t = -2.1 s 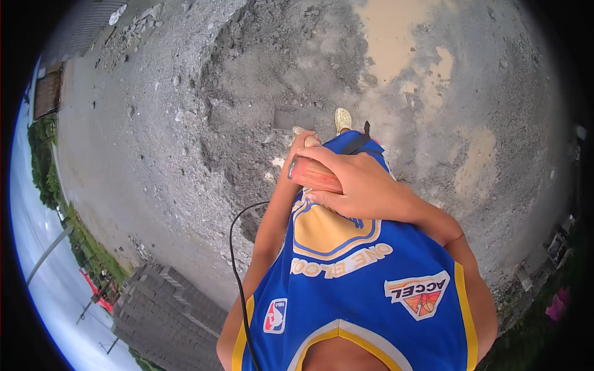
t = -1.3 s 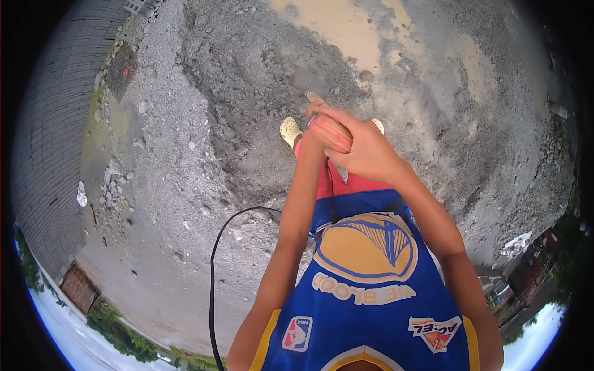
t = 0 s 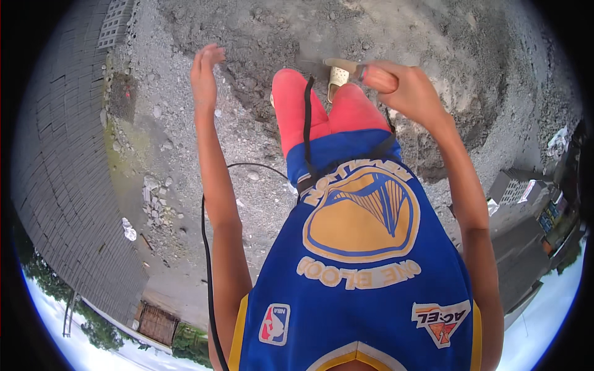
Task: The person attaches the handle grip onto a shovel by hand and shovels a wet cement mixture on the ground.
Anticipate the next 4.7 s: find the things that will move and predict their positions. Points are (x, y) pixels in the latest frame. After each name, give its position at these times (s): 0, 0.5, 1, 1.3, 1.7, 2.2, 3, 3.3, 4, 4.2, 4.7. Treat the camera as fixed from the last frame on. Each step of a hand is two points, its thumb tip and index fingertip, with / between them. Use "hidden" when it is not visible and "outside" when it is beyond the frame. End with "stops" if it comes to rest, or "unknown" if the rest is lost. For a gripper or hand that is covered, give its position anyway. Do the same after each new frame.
wooden shovel with red D-grip: (345, 66) (317, 81) (339, 103) (324, 169) (269, 180) (265, 159) (282, 125) (288, 117) (289, 128) (311, 131) (336, 139)
left hand: (209, 51)/(215, 44) (213, 127)/(218, 119) (280, 150)/(281, 136) (279, 203)/(291, 196) (241, 201)/(247, 196) (249, 181)/(257, 176) (257, 148)/(262, 146) (256, 128)/(261, 127) (275, 156)/(278, 151) (312, 159)/(316, 152) (340, 162)/(338, 164)
right hand: (385, 86)/(371, 66) (339, 115)/(335, 98) (335, 141)/(326, 128) (319, 232)/(301, 214) (272, 229)/(257, 210) (267, 211)/(264, 200) (265, 165)/(264, 156) (262, 159)/(260, 149) (276, 186)/(283, 168) (332, 177)/(334, 170) (355, 204)/(363, 207)

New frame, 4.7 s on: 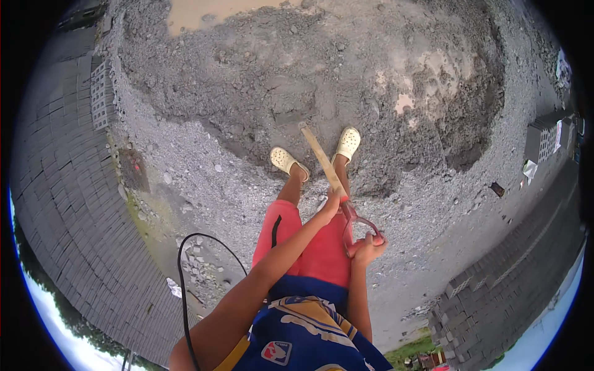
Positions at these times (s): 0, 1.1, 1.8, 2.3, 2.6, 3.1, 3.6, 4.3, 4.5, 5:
wooden shovel with red D-grip: (325, 164) (349, 200) (392, 272) (408, 205) hidden outside (417, 39) (384, 155) (386, 185) (329, 184)
left hand: (340, 188)/(340, 190) (337, 163)/(334, 168) (458, 256)/(441, 259) (444, 180)/(436, 188) unknown
right hand: (370, 234)/(381, 233) (397, 273)/(395, 275) (342, 361)/(337, 358) (333, 335)/(324, 333) (513, 43)/(510, 45) unknown

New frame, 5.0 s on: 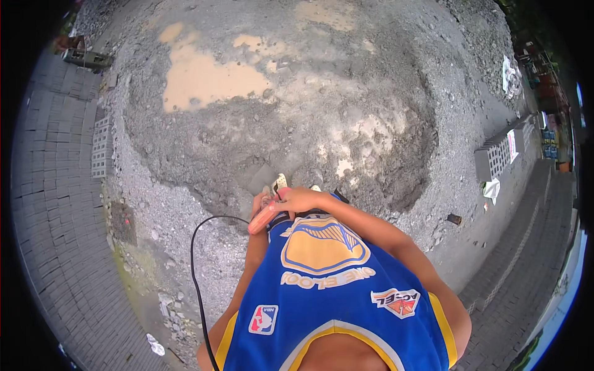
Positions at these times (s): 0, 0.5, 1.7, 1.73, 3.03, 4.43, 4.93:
wooden shovel with red D-grip: (265, 206) (260, 161) (322, 31) (321, 27) outside (165, 3) (144, 5)
left hand: (267, 206)/(273, 200) (259, 173)/(264, 170) (301, 47)/(303, 49) (300, 43)/(302, 46) outside (164, 17)/(166, 17) (148, 9)/(150, 10)
right hand: (274, 210)/(291, 214) (262, 143)/(255, 150) (371, 5)/(365, 5) (370, 3)/(363, 4) outside outside outside

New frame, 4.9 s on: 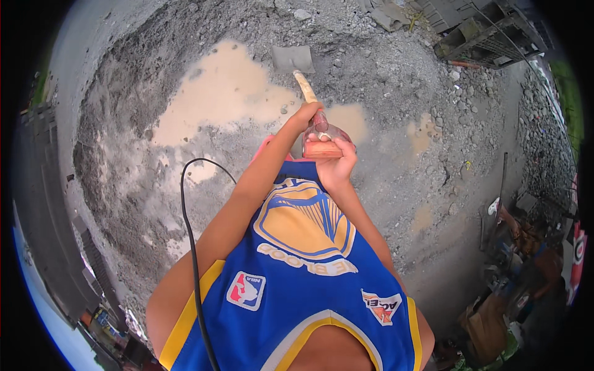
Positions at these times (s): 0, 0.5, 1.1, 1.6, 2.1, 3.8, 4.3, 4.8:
wooden shovel with red D-grip: (308, 95) (253, 94) (231, 95) (231, 114) (231, 116) (101, 158) (86, 217) (86, 221)
left hand: (324, 106)/(323, 108) (234, 116)/(235, 110) (205, 125)/(205, 123) (206, 146)/(207, 144) (214, 144)/(215, 142) (155, 351)/(155, 350) (102, 208)/(97, 209) (85, 217)/(83, 217)
right hand: (338, 141)/(329, 137) (253, 120)/(243, 119) (230, 146)/(218, 139) (234, 158)/(223, 157) (236, 160)/(226, 160) (79, 127)/(81, 123) (70, 221)/(70, 218) (66, 230)/(66, 226)

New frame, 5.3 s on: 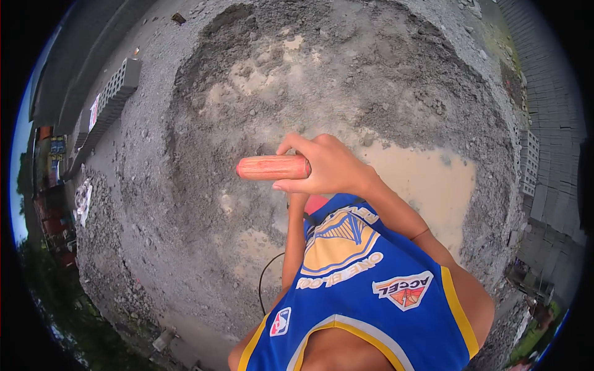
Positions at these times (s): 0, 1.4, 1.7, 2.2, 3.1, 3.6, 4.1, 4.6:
wooden shovel with red D-grip: (283, 171) (296, 77) (303, 55) (308, 51) (314, 60) (315, 53) (321, 67) (327, 92)
left hand: (318, 157)/(310, 145) (268, 82)/(274, 86) (283, 61)/(286, 63) (276, 50)/(279, 50) (287, 70)/(289, 69) (303, 62)/(302, 54) (296, 91)/(295, 94) (313, 131)/(312, 136)
right hand: (285, 192)/(287, 160) (287, 119)/(287, 105) (291, 87)/(294, 81) (286, 76)/(292, 72) (292, 92)/(298, 91) (302, 88)/(308, 84) (299, 116)/(305, 115) (309, 152)/(314, 150)

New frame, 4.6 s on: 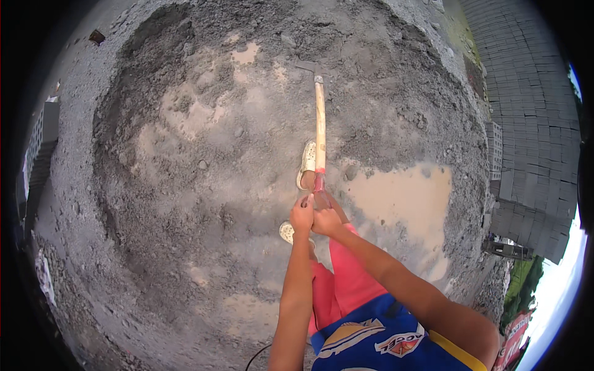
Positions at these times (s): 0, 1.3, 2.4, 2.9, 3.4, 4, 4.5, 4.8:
wooden shovel with red D-grip: (320, 133) (383, 187) (381, 269) (383, 259) outside outside outside (307, 316)
left hand: (310, 196)/(305, 199) (370, 242)/(367, 249) (383, 257)/(382, 259) (391, 264)/(391, 264) outside (321, 369)/(323, 368) outside (291, 305)/(293, 306)
right hand: (307, 223)/(312, 218) (386, 264)/(388, 256) (406, 323)/(406, 324) (452, 293)/(452, 295) (278, 328)/(282, 325) (333, 362)/(328, 364) (338, 369)/(328, 369) (378, 316)/(371, 303)

